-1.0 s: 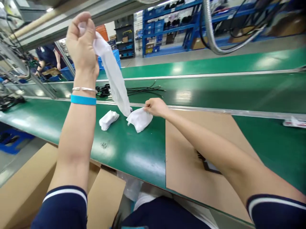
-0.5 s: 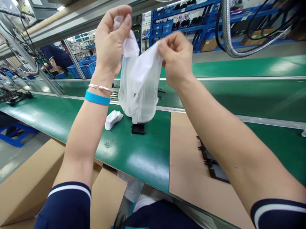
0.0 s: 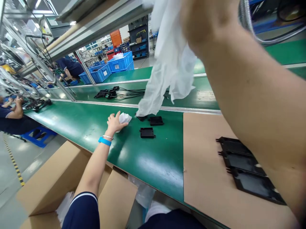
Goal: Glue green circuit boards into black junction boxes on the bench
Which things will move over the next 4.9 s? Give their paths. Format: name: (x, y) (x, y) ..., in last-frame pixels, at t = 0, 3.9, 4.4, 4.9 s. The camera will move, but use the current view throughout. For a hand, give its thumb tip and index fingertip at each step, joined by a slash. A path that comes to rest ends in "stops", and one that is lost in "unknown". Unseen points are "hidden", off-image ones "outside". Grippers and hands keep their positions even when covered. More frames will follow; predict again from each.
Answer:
black junction box: (156, 121) (157, 119) (176, 129) (231, 112)
left hand: (128, 122)/(122, 111) (184, 197)/(184, 189) (158, 138)/(158, 129) (150, 132)/(147, 133)
right hand: outside/(139, 18) (152, 120)/(144, 118) (174, 126)/(165, 123) (236, 108)/(219, 107)

